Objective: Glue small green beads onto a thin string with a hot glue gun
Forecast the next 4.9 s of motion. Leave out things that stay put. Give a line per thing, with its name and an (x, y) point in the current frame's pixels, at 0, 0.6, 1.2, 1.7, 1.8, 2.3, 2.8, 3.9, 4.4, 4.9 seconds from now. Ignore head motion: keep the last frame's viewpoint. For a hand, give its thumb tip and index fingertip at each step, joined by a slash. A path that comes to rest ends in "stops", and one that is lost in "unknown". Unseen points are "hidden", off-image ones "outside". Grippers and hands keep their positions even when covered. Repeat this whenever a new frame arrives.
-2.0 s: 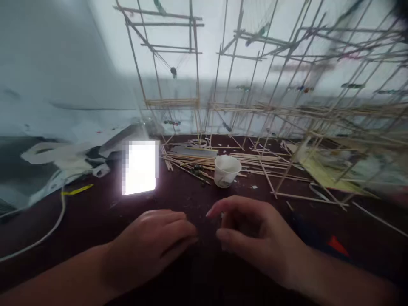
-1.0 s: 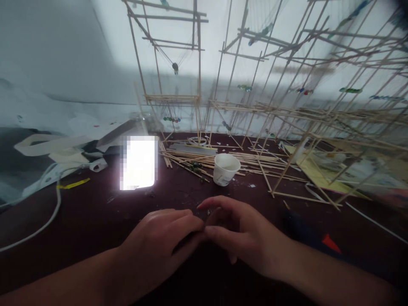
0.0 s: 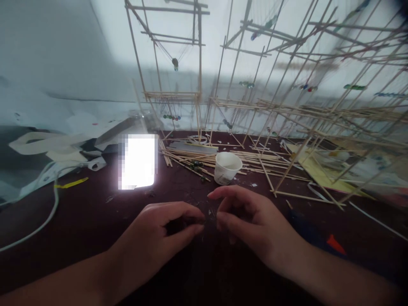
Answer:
thin string: (211, 221) (208, 216) (206, 214) (205, 213) (203, 213) (202, 210) (202, 207) (197, 211) (210, 216) (211, 224)
left hand: (201, 225)/(206, 223) (195, 217)/(196, 221) (193, 210)/(193, 215) (193, 210)/(193, 216) (192, 212)/(194, 216) (191, 208)/(190, 213) (189, 201)/(186, 207) (195, 207)/(192, 214) (200, 219)/(205, 220) (201, 224)/(212, 224)
right hand: (215, 221)/(208, 202) (215, 221)/(208, 201) (216, 221)/(206, 204) (219, 222)/(202, 221) (219, 222)/(201, 222) (216, 221)/(201, 217) (215, 221)/(202, 214) (210, 224)/(208, 192) (211, 222)/(198, 197) (209, 229)/(196, 200)

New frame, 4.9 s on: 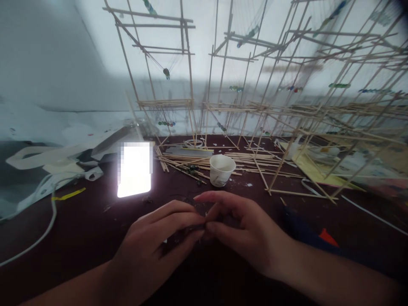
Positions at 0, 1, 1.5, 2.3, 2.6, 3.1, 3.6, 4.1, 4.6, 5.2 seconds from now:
thin string: (205, 225) (203, 222) (203, 225) (204, 222) (204, 225) (203, 230) (201, 228) (193, 207) (195, 199) (198, 238)
left hand: (195, 226)/(206, 225) (195, 221)/(202, 226) (195, 222)/(204, 228) (192, 228)/(204, 226) (201, 235)/(205, 229) (200, 230)/(202, 245) (193, 225)/(192, 246) (168, 202)/(166, 213) (167, 196)/(163, 207) (192, 230)/(195, 245)
right hand: (203, 230)/(190, 203) (206, 228)/(189, 206) (206, 231)/(189, 207) (205, 230)/(189, 207) (204, 231)/(188, 209) (202, 237)/(185, 217) (201, 237)/(184, 217) (213, 215)/(202, 195) (221, 202)/(212, 197) (198, 251)/(187, 199)

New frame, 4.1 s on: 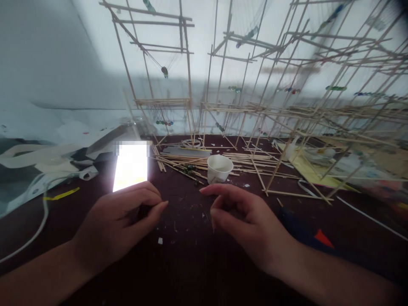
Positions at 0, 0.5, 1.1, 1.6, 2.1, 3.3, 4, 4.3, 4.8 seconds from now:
thin string: (189, 208) (192, 200) (194, 239) (197, 231) (189, 205) (197, 224) (187, 199) (187, 197) (202, 222)
left hand: (165, 203)/(162, 214) (164, 197)/(159, 208) (189, 231)/(191, 247) (188, 223)/(188, 240) (163, 199)/(158, 210) (193, 222)/(192, 240) unknown
right hand: (210, 217)/(199, 196) (218, 203)/(209, 198) (194, 253)/(184, 200) (204, 234)/(182, 213) (217, 216)/(198, 192) (202, 228)/(187, 198) (214, 211)/(201, 185) (217, 213)/(206, 177) (209, 227)/(192, 183)

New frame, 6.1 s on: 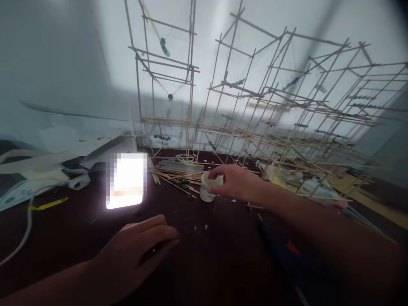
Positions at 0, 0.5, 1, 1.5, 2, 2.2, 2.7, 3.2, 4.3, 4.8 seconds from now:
right hand: (210, 190)/(211, 183) (207, 196)/(207, 189) (205, 197)/(206, 192) (202, 194)/(204, 189) (201, 196)/(204, 188) (201, 197)/(203, 189) (204, 199)/(205, 192) (204, 203)/(206, 195) (206, 201)/(209, 197) (208, 196)/(206, 191)

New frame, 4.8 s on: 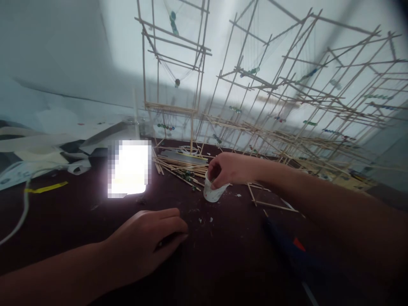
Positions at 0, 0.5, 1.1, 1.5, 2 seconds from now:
blue hot glue gun: (290, 252) (290, 252) (290, 252) (296, 253) (354, 252)
right hand: (214, 188)/(212, 183) (204, 247)/(196, 239) (279, 222)/(268, 213) (319, 271)/(289, 234) (304, 248)/(293, 241)

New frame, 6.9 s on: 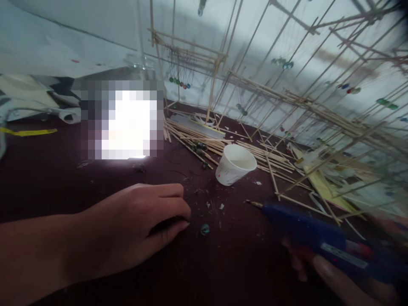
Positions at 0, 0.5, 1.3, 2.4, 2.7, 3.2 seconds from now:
thin string: (190, 222) (190, 219) (194, 208) (195, 218) (203, 227) (213, 221)
left hand: (181, 218)/(186, 227) (181, 216)/(186, 224) (182, 211)/(203, 174) (192, 219)/(198, 212) (193, 233)/(198, 223) (195, 220)/(198, 234)

